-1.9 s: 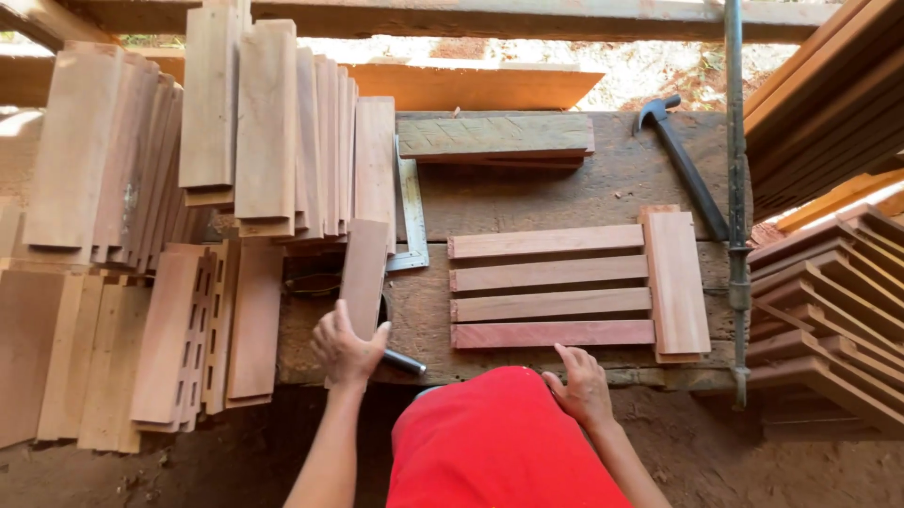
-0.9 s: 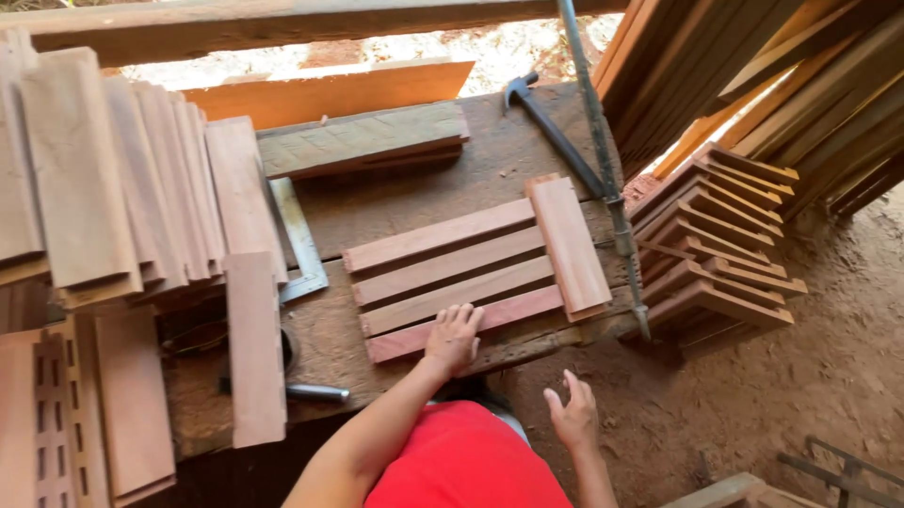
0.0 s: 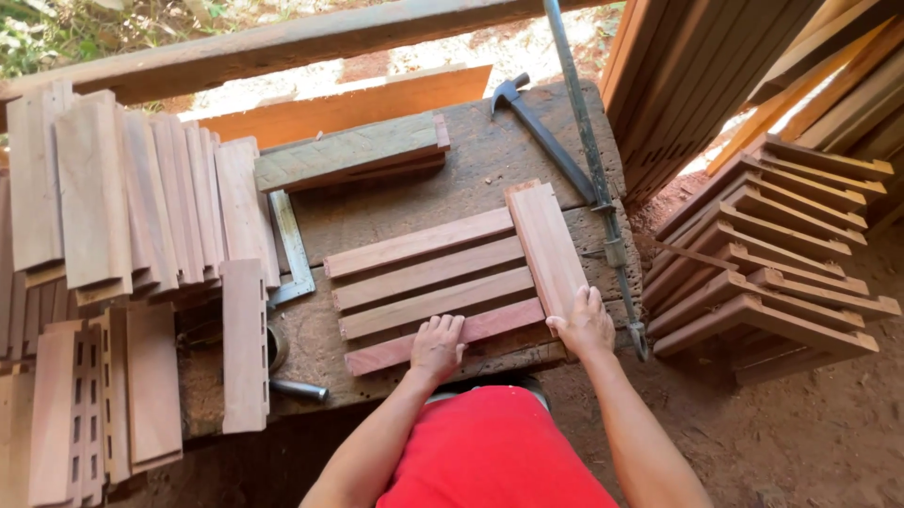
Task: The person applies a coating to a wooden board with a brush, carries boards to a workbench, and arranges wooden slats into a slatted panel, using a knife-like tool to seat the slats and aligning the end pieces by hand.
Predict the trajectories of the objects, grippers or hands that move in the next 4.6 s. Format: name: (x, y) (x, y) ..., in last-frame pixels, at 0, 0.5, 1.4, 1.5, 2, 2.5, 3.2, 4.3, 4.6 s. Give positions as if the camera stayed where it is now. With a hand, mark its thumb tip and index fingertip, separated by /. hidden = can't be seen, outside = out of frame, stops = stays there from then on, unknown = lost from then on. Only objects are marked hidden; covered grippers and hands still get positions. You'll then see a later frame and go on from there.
pink wooden slat: (445, 336) (442, 335) (433, 324) (430, 320) (416, 349) (438, 351) (441, 348) stops
left hand: (462, 350)/(460, 321) (463, 349)/(462, 318) (440, 348)/(441, 310) (441, 351)/(440, 323) (442, 362)/(440, 324) (464, 363)/(464, 332) (466, 358)/(466, 328) (468, 358)/(472, 321) (467, 352)/(470, 315)
right hand: (550, 323)/(586, 288) (552, 330)/(594, 292) (559, 334)/(597, 294) stops

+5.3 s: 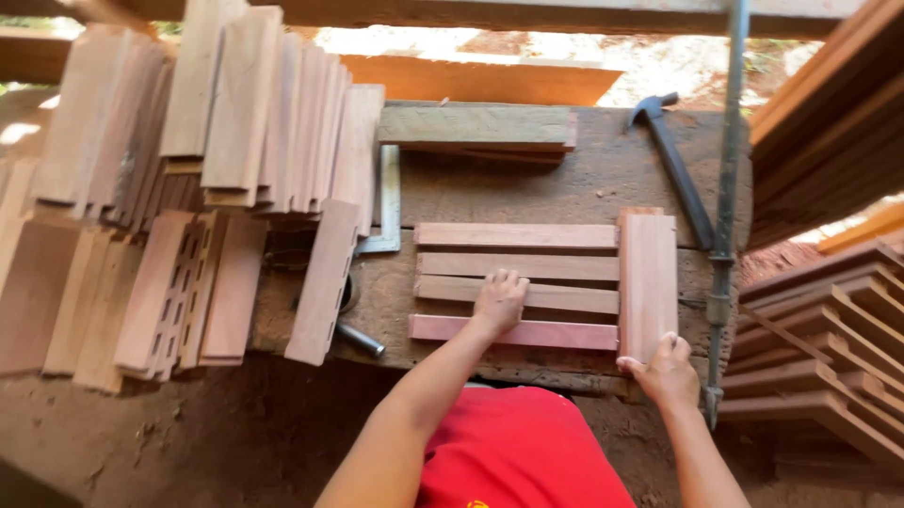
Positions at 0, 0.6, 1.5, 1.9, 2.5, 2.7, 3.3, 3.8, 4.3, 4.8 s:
pale pinkish wooden slat: (518, 265) (518, 265) (518, 265) (518, 265) (518, 265) (518, 265) (512, 271) (495, 269) (500, 280) (508, 281)
left hand: (518, 302)/(522, 285) (517, 322)/(529, 275) (518, 319)/(532, 297) (525, 322)/(536, 297) (530, 315)/(544, 291) (547, 318)/(551, 290) (497, 278)/(502, 265) (497, 294)/(494, 278) (506, 296)/(511, 274) (515, 296)/(519, 276)

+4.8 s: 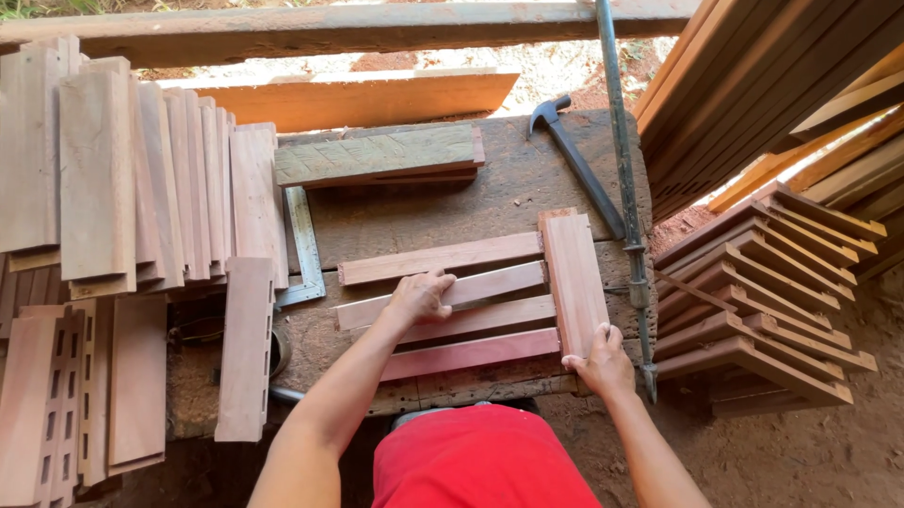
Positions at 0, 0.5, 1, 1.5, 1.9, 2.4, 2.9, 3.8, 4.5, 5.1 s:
light peach wooden slat: (441, 258) (441, 258) (441, 258) (442, 260) (408, 239) (410, 243) (431, 259) (444, 261) (443, 250) (446, 243)
slotted wooden end board: (246, 349) (246, 349) (246, 349) (246, 349) (246, 349) (246, 349) (246, 349) (246, 349) (246, 349) (222, 340)
left hand: (449, 308)/(449, 286) (453, 311)/(454, 287) (458, 302)/(462, 272) (439, 272)/(435, 260) (404, 246)/(410, 224) (413, 281)/(413, 239) (436, 272)/(451, 245) (446, 270)/(464, 245) (448, 262)/(455, 236) (245, 381)/(180, 363)
right hand: (569, 361)/(607, 326) (568, 360)/(607, 325) (568, 362)/(607, 327) (570, 363)/(602, 332) (569, 361)/(606, 328) (568, 359)/(608, 327) (572, 360)/(612, 327) (570, 358)/(610, 325) (558, 357)/(590, 325) (544, 350)/(587, 326)

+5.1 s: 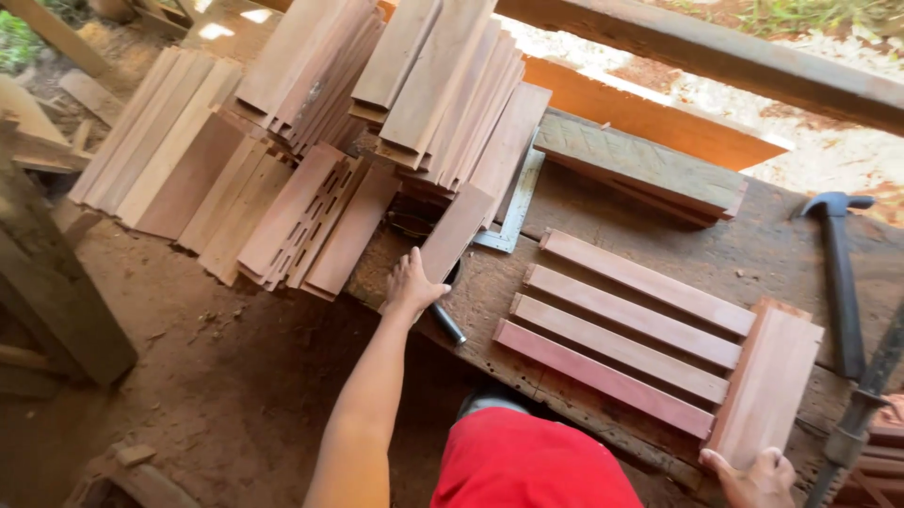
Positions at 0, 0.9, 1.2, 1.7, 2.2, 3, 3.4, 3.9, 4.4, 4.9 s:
slotted wooden end board: (444, 250) (514, 259) (517, 264) (525, 266) (529, 268) (534, 274) (538, 272) (545, 262) stops
left hand: (446, 291)/(412, 248) (520, 287)/(490, 249) (515, 282)/(484, 256) (497, 279)/(493, 276) (496, 285)/(491, 281) (493, 292)/(488, 287) (496, 292)/(491, 288) (499, 280)/(492, 279) (457, 312)/(417, 297) (456, 320)/(423, 303)
right hand: (706, 448)/(771, 460) (718, 443)/(782, 454) (598, 395)/(626, 363) (558, 371)/(570, 337) (561, 372)/(571, 342) (563, 373)/(575, 342) (561, 369)/(574, 339) (562, 374)/(573, 343) (592, 398)/(611, 379) (571, 400)/(581, 375)

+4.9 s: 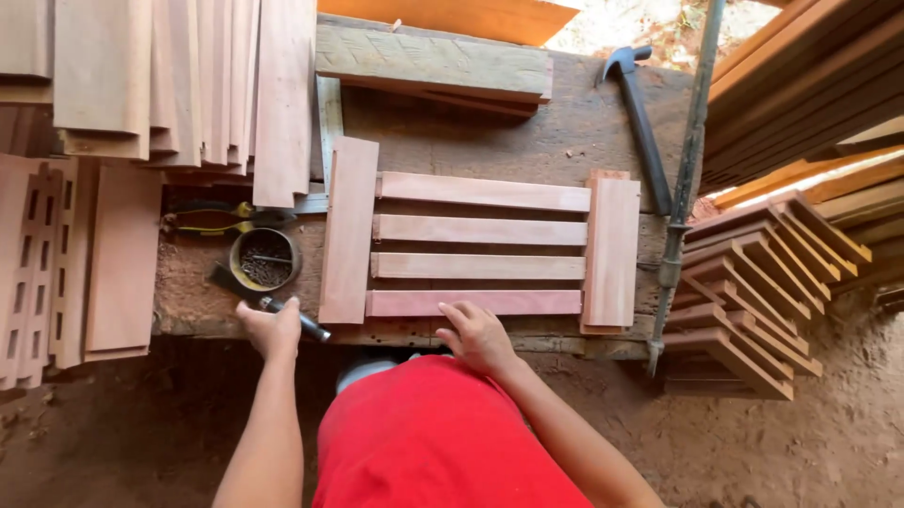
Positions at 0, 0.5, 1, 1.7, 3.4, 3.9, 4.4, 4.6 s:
slotted wooden end board: (349, 230) (349, 230) (341, 222) (365, 174) stops
black-handled knife: (267, 303) (302, 317) (477, 291) (453, 280) (366, 280) (370, 252) (377, 306) (377, 313)
left hand: (292, 303)/(241, 303) (328, 312)/(305, 312) (341, 327)/(302, 298) (420, 335)/(416, 316) (403, 235)/(401, 222) (407, 246)/(404, 230) (421, 264)/(412, 229) (427, 250)/(422, 220)
right hand: (438, 332)/(438, 304) (412, 348)/(407, 306) (465, 326)/(463, 302) (462, 321)/(464, 283) (379, 291)/(357, 268) (381, 255)/(379, 248) (403, 325)/(378, 299) (400, 327)/(375, 312)

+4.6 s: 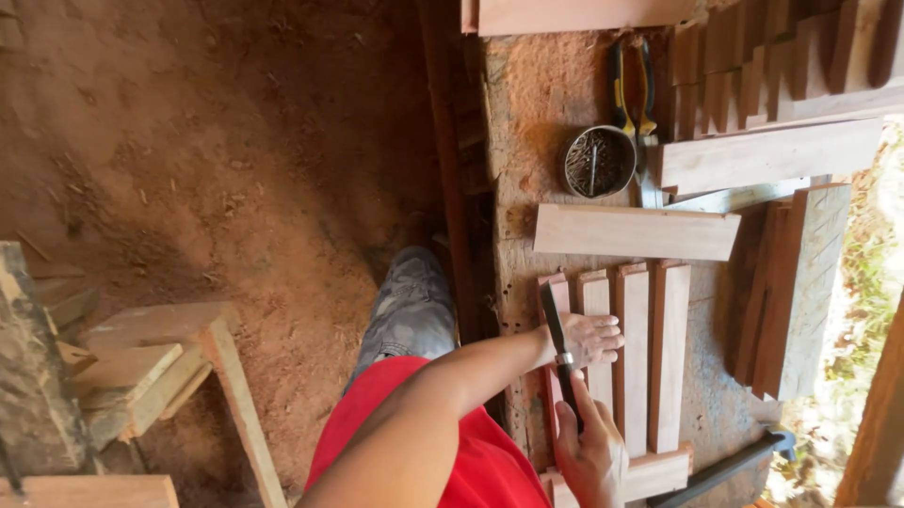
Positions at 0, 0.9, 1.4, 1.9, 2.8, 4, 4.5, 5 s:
black-handled knife: (564, 358) (564, 339) (643, 441) (546, 507) outside outside (786, 141) (796, 185)
left hand: (586, 356)/(616, 352) (596, 324)/(616, 325) (595, 393)/(586, 389) (593, 448)/(575, 443) (615, 466)/(609, 465) outside (697, 161)/(734, 120) (644, 343)/(709, 327)
right hand: (564, 408)/(578, 375) (565, 380)/(570, 356) (618, 505)/(653, 468) (516, 502)/(524, 477) outside outside (589, 471)/(617, 467) (594, 440)/(644, 442)

